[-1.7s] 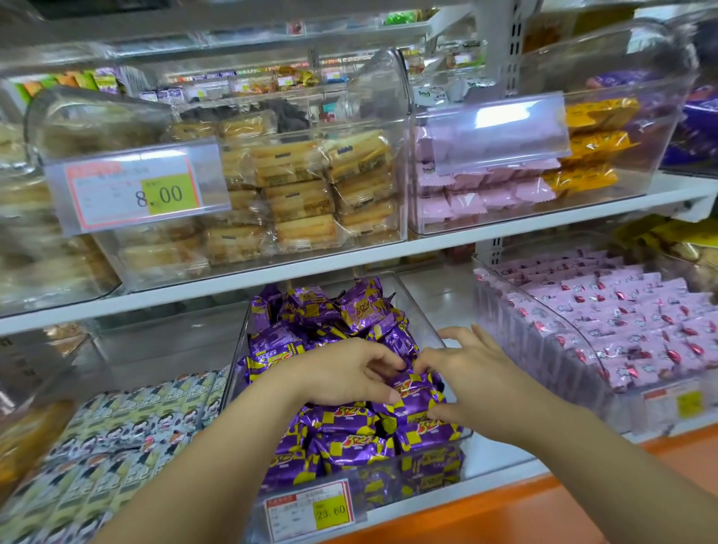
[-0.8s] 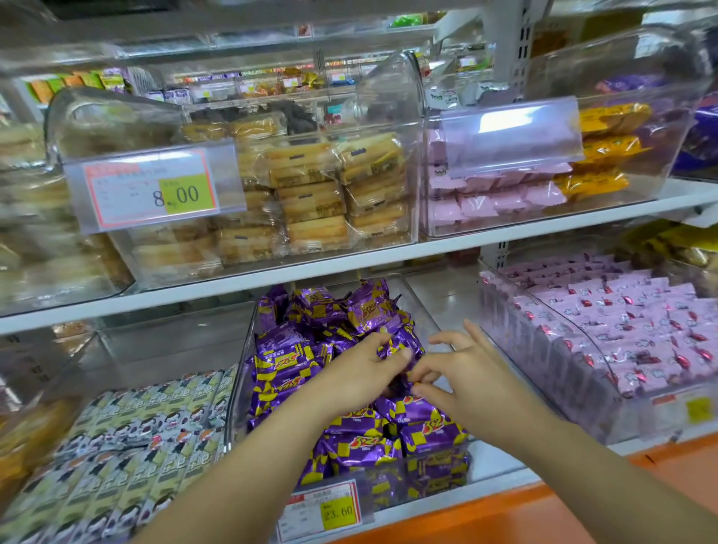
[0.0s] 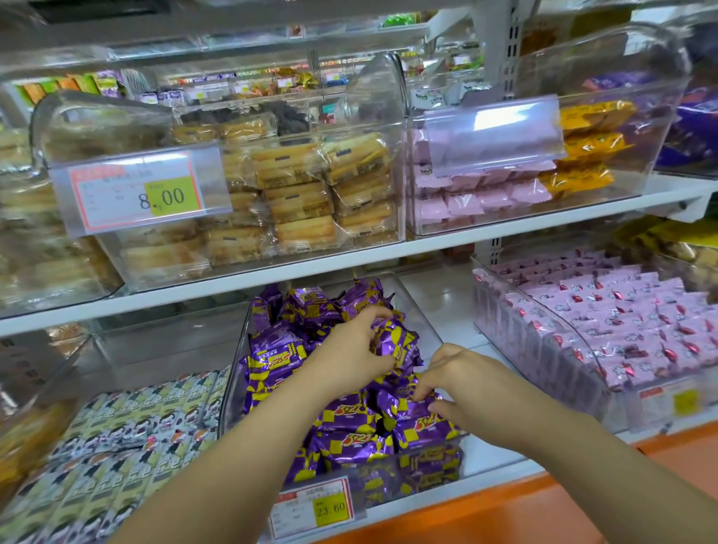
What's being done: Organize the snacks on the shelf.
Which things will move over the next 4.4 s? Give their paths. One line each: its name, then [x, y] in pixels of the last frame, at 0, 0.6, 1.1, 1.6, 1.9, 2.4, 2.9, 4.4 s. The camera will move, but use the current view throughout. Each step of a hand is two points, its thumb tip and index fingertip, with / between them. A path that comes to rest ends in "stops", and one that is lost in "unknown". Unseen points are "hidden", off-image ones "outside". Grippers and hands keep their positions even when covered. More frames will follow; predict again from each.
purple and yellow snack packet: [395, 345] [395, 386] stops
purple and yellow snack packet: [276, 359] [276, 359] [288, 371] [287, 354] [349, 356] [393, 330] [377, 321] [391, 352]
left hand: [395, 358]/[395, 314] [394, 386]/[403, 361] [288, 394]/[303, 331] [297, 377]/[301, 315] [351, 373]/[359, 319] [377, 327]/[353, 300] [407, 333]/[386, 303] [383, 384]/[382, 315]
right hand: [417, 395]/[396, 385] [407, 395]/[388, 372] [407, 393]/[390, 374] [405, 396]/[391, 376] [394, 391]/[380, 333] [388, 354]/[400, 305] [406, 372]/[389, 315] [397, 351]/[384, 326]

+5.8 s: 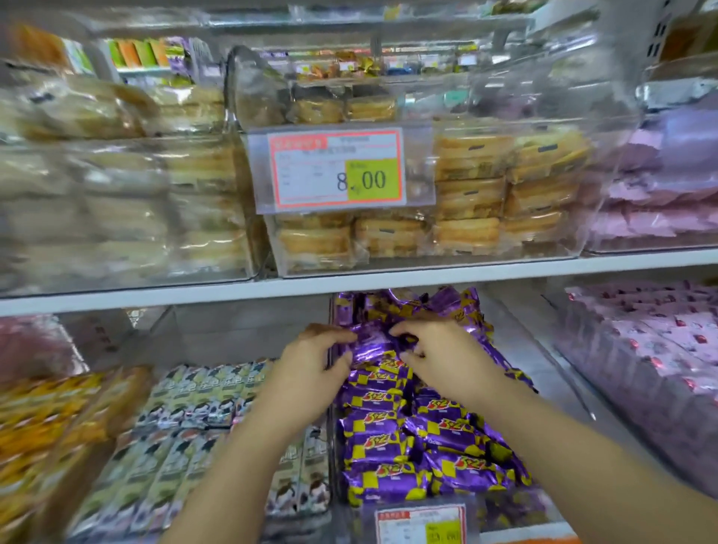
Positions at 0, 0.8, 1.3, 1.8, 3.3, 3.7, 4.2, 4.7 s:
purple and yellow snack packet: [374, 345] [480, 339] hidden hidden hidden hidden hidden hidden
purple and yellow snack packet: hidden hidden hidden [481, 306] [497, 319] [493, 337] stops
left hand: [349, 350]/[359, 330] [346, 354]/[358, 323] [342, 365]/[353, 341] [342, 361]/[352, 338] [337, 360]/[353, 343] [337, 362]/[355, 348] [338, 360]/[350, 343] [488, 422]/[491, 409]
right hand: [397, 347]/[382, 319] [473, 360]/[510, 323] [400, 354]/[357, 337] [463, 313]/[477, 291] [470, 332]/[486, 299] [489, 406]/[522, 399] [448, 396]/[441, 364] [476, 354]/[467, 359]

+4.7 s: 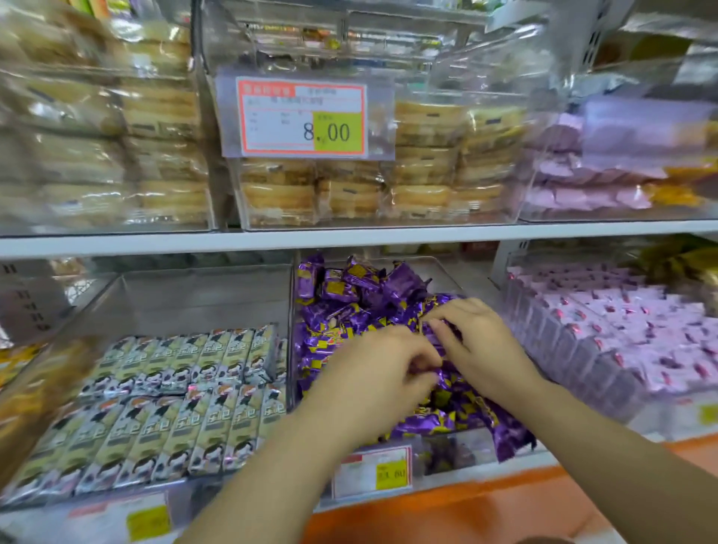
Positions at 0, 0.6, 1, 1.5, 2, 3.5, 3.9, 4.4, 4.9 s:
purple and yellow snack packet: [507, 432] [533, 407] [529, 350] hidden hidden hidden hidden hidden hidden
purple and yellow snack packet: hidden hidden hidden hidden hidden [337, 283] [334, 276] [381, 296] hidden
left hand: [438, 371]/[441, 362] [509, 421]/[488, 359] [507, 367]/[483, 319] [316, 305]/[319, 289] [284, 292]/[290, 283] [279, 306]/[286, 290] [275, 300]/[283, 283] [287, 305]/[291, 293] [287, 305]/[292, 293]
right hand: [430, 316]/[422, 324] [486, 324]/[475, 320] [488, 375]/[468, 333] [438, 283]/[442, 283] [352, 299]/[331, 277] [346, 322]/[328, 303] [341, 308]/[323, 283] [403, 287]/[393, 282] [357, 305]/[353, 285]

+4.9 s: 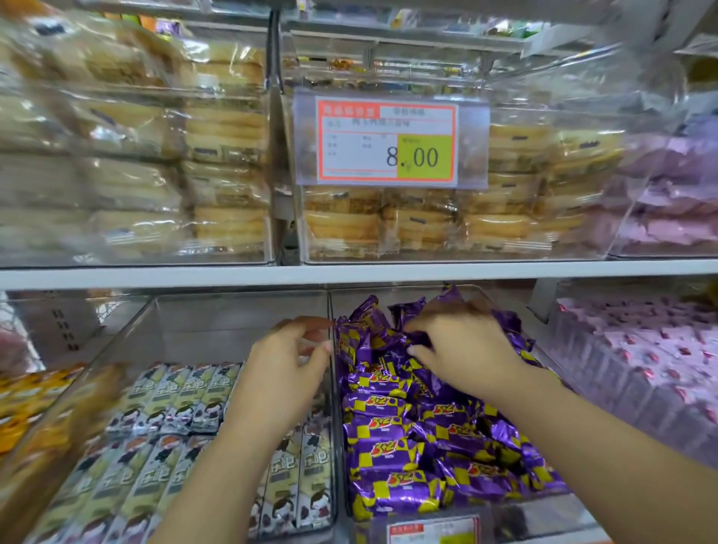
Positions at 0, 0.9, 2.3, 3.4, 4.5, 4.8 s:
purple and yellow snack packet: [352, 340] [304, 310] [300, 312] stops
purple and yellow snack packet: [371, 320] [368, 322] [366, 311] [367, 362] [362, 364] [362, 364]
left hand: [328, 338]/[335, 326] [304, 318]/[297, 299] [295, 320]/[291, 302] [293, 326]/[288, 307] stops
right hand: [402, 340]/[396, 316] [391, 353]/[373, 329] [357, 318]/[367, 294] [369, 373]/[364, 347] [379, 364]/[379, 353] [373, 359]/[361, 359]

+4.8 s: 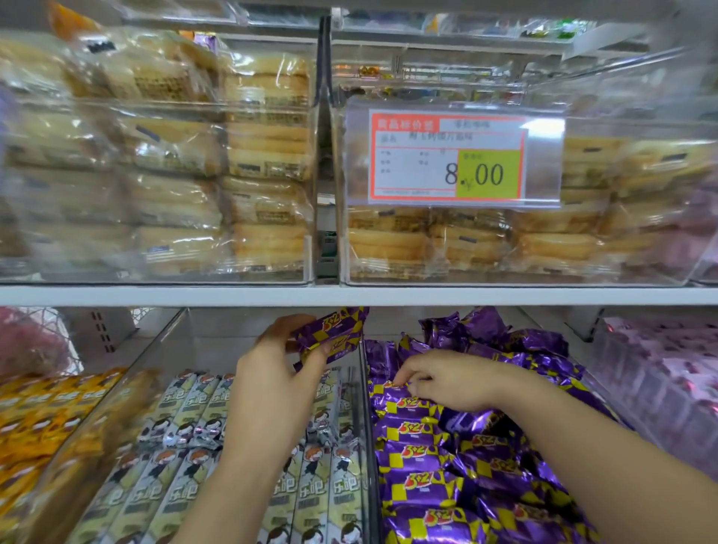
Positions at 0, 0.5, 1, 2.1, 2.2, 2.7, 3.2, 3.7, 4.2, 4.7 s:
purple and yellow snack packet: [331, 333] [323, 333] [334, 333] [333, 333] [336, 333] [335, 335] [337, 333] [370, 343] [395, 359] [420, 343]
purple and yellow snack packet: [381, 358] [381, 356] [398, 359] [388, 365] [388, 368] [391, 364] [391, 364] hidden hidden hidden
purple and yellow snack packet: hidden hidden hidden hidden hidden [418, 350] [416, 332] [420, 380] [433, 400] [432, 377]
left hand: [325, 341]/[319, 324] [318, 338]/[314, 319] [327, 339]/[321, 323] [326, 340]/[320, 322] [330, 342]/[323, 322] [330, 342]/[325, 325] [333, 341]/[326, 323] [364, 352]/[355, 335] [385, 380]/[387, 357] [372, 377]/[379, 329]
right hand: [405, 378]/[391, 376] [380, 367]/[369, 322] [398, 367]/[401, 346] [410, 366]/[391, 347] [412, 365]/[384, 351] [433, 365]/[418, 329] [428, 345]/[420, 320] [423, 386]/[427, 376] [435, 413]/[440, 381] [427, 388]/[419, 318]

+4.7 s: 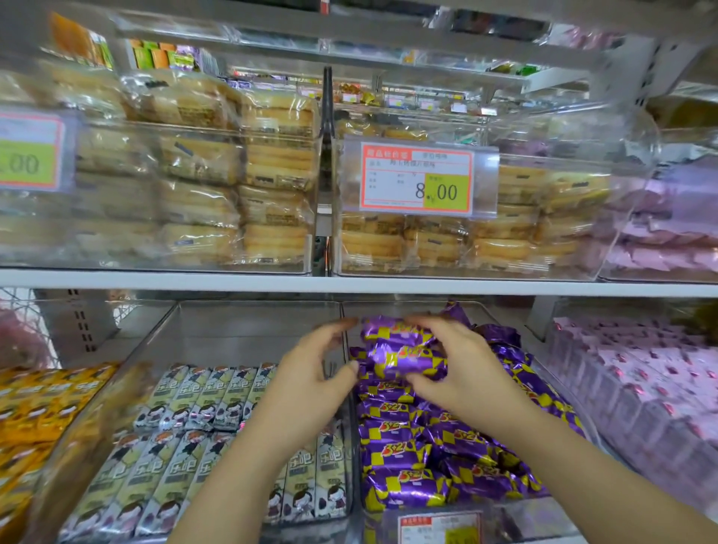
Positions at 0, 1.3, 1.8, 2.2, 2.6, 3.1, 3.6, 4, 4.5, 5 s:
purple and yellow snack packet: [396, 332] [372, 332] stops
purple and yellow snack packet: [406, 360] [372, 352] stops
purple and yellow snack packet: hidden hidden hidden [439, 392] [439, 392] [439, 392] [436, 393] [437, 366] [415, 458] [400, 478]
left hand: [355, 360]/[362, 319] [316, 341]/[330, 318] [338, 355]/[357, 333] [434, 497]/[425, 451] [411, 481]/[414, 429] [408, 481]/[408, 408] [405, 466]/[403, 396] [399, 468]/[386, 440] [385, 470]/[386, 449] [387, 436]/[408, 441]
right hand: [402, 369]/[396, 310] [368, 369]/[369, 338] [395, 375]/[379, 347] [462, 468]/[436, 436] [459, 491]/[434, 429] [442, 481]/[432, 423] [442, 383]/[415, 360] [442, 372]/[421, 336] [422, 433]/[426, 442] [392, 471]/[394, 450]

